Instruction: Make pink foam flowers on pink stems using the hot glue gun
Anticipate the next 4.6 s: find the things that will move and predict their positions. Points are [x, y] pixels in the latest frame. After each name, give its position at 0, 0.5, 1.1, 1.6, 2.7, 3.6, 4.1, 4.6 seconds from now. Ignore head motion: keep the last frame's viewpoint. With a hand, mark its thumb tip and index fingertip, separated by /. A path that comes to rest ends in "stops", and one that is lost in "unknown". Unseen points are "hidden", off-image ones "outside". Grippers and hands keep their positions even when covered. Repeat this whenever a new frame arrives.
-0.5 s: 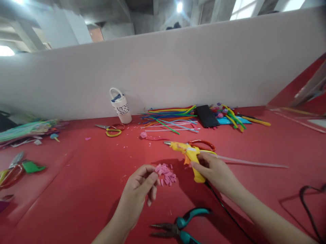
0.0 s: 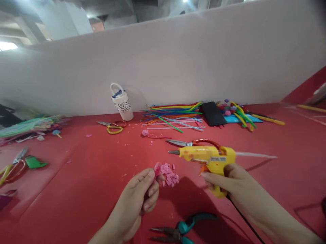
yellow hot glue gun: [210, 160] [209, 185] [207, 186] [206, 186] hidden [193, 160] stops
pink foam flower on pink stem: [157, 171] [157, 170] [159, 170] [159, 170] [151, 165] [152, 164] [159, 169] [166, 176]
pink foam petal: hidden hidden hidden hidden hidden [163, 169] [165, 170] [170, 179]
left hand: [154, 171]/[159, 185] [155, 172]/[156, 187] [157, 173]/[156, 189] [158, 173]/[155, 189] [150, 168]/[154, 172] [150, 167]/[149, 181] [158, 171]/[156, 183] [164, 180]/[165, 191]
right hand: [201, 173]/[204, 174] [192, 191]/[184, 183] [189, 194]/[178, 181] [190, 192]/[180, 181] unknown

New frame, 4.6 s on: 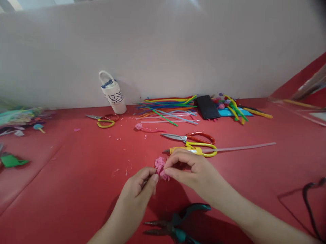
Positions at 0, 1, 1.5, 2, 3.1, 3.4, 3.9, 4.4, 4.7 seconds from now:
yellow hot glue gun: [188, 151] [188, 151] [188, 151] [188, 151] [188, 151] [190, 156] [215, 142] [203, 171] [201, 177]
pink foam flower on pink stem: [159, 171] [161, 175] [160, 177] [161, 179] [153, 166] [151, 165] [152, 171] [147, 160] [150, 162]
left hand: [158, 175]/[158, 186] [159, 179]/[163, 180] [156, 180]/[161, 185] [156, 182]/[159, 191] [149, 169]/[156, 180] [147, 167]/[154, 178] [149, 171]/[153, 180] [144, 163]/[150, 172] [148, 164]/[152, 175]
right hand: [167, 169]/[166, 174] [169, 170]/[169, 179] [174, 178]/[167, 180] [171, 178]/[168, 184] [187, 159]/[193, 168] [191, 162]/[200, 167] [200, 156]/[199, 152] [190, 178]/[190, 182] [186, 182]/[194, 199]

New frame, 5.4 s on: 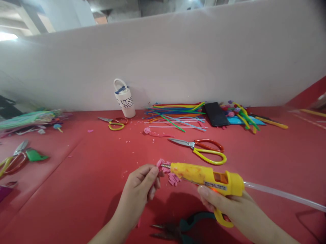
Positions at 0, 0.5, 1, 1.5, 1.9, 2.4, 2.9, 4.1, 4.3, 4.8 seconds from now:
yellow hot glue gun: [210, 180] [210, 180] [209, 183] [203, 154] [197, 160] [196, 158] stops
pink foam flower on pink stem: [160, 165] [160, 164] [157, 163] [153, 161] [155, 162] [157, 162] [165, 169] [172, 180] [172, 180] [172, 191]
pink foam petal: hidden hidden hidden hidden hidden [173, 170] [177, 173] [175, 180] [175, 181] hidden
left hand: [158, 167]/[161, 180] [158, 167]/[161, 179] [155, 167]/[157, 178] [152, 163]/[155, 171] [154, 164]/[158, 171] [155, 164]/[159, 171] [162, 170]/[166, 181] [173, 185]/[175, 193] [174, 186]/[175, 193] [173, 193]/[174, 202]
right hand: [195, 185]/[210, 210] [194, 186]/[209, 209] [191, 188]/[194, 200] [200, 163]/[198, 168] [198, 165]/[204, 173] [180, 172]/[175, 178] [183, 171]/[182, 174] [181, 177]/[181, 183] [181, 179]/[181, 187] [192, 189]/[188, 196]

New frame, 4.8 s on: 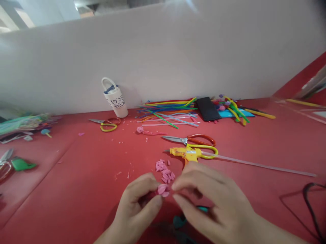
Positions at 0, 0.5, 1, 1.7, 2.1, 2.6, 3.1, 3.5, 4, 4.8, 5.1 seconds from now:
pink foam flower on pink stem: [162, 190] [163, 193] [164, 193] [161, 193] [148, 197] [157, 204] [155, 187] [160, 162] [156, 174] [167, 190] [168, 189]
left hand: [163, 193]/[165, 201] [159, 196]/[165, 203] [159, 195]/[166, 202] [160, 194]/[164, 202] [150, 199]/[160, 194] [157, 203]/[167, 193] [159, 198]/[170, 189] [150, 168]/[154, 170] [162, 179]/[164, 177] [154, 195]/[163, 203] [156, 194]/[162, 207]
right hand: [180, 187]/[176, 195] [177, 195]/[174, 206] [178, 194]/[176, 205] [183, 190]/[179, 200] [184, 186]/[180, 197] [177, 188]/[161, 191] [151, 204]/[150, 213] [162, 179]/[163, 187] [163, 192]/[165, 204] [183, 192]/[172, 196] [179, 189]/[173, 192]

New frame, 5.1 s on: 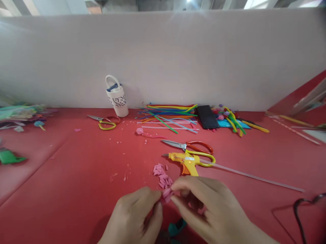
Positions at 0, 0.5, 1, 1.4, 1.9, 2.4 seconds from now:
pink foam flower on pink stem: [167, 195] [161, 183] [160, 186] [157, 180] [165, 191] [165, 192]
left hand: [155, 200]/[160, 213] [161, 190]/[164, 197] [163, 193]/[166, 200] [158, 187]/[157, 196] [161, 198]/[166, 210] [160, 200]/[163, 212]
right hand: [179, 196]/[174, 199] [173, 198]/[167, 205] [151, 215]/outside [168, 210]/[166, 218] [174, 194]/[170, 198] [174, 195]/[174, 201]

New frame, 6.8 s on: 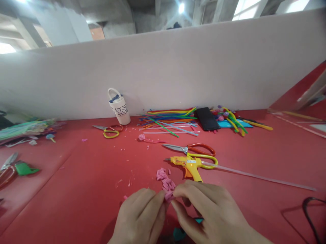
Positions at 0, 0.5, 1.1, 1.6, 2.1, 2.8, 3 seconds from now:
left hand: [165, 203]/[171, 202] [165, 201]/[168, 204] [164, 202]/[168, 206] [164, 201]/[168, 207] [162, 197]/[165, 205] [163, 200]/[166, 209] [163, 199]/[166, 208]
right hand: [183, 196]/[176, 205] [182, 197]/[178, 207] [183, 198]/[178, 208] [182, 195]/[177, 207] [181, 196]/[173, 198] [180, 194]/[175, 204] [180, 194]/[175, 203]

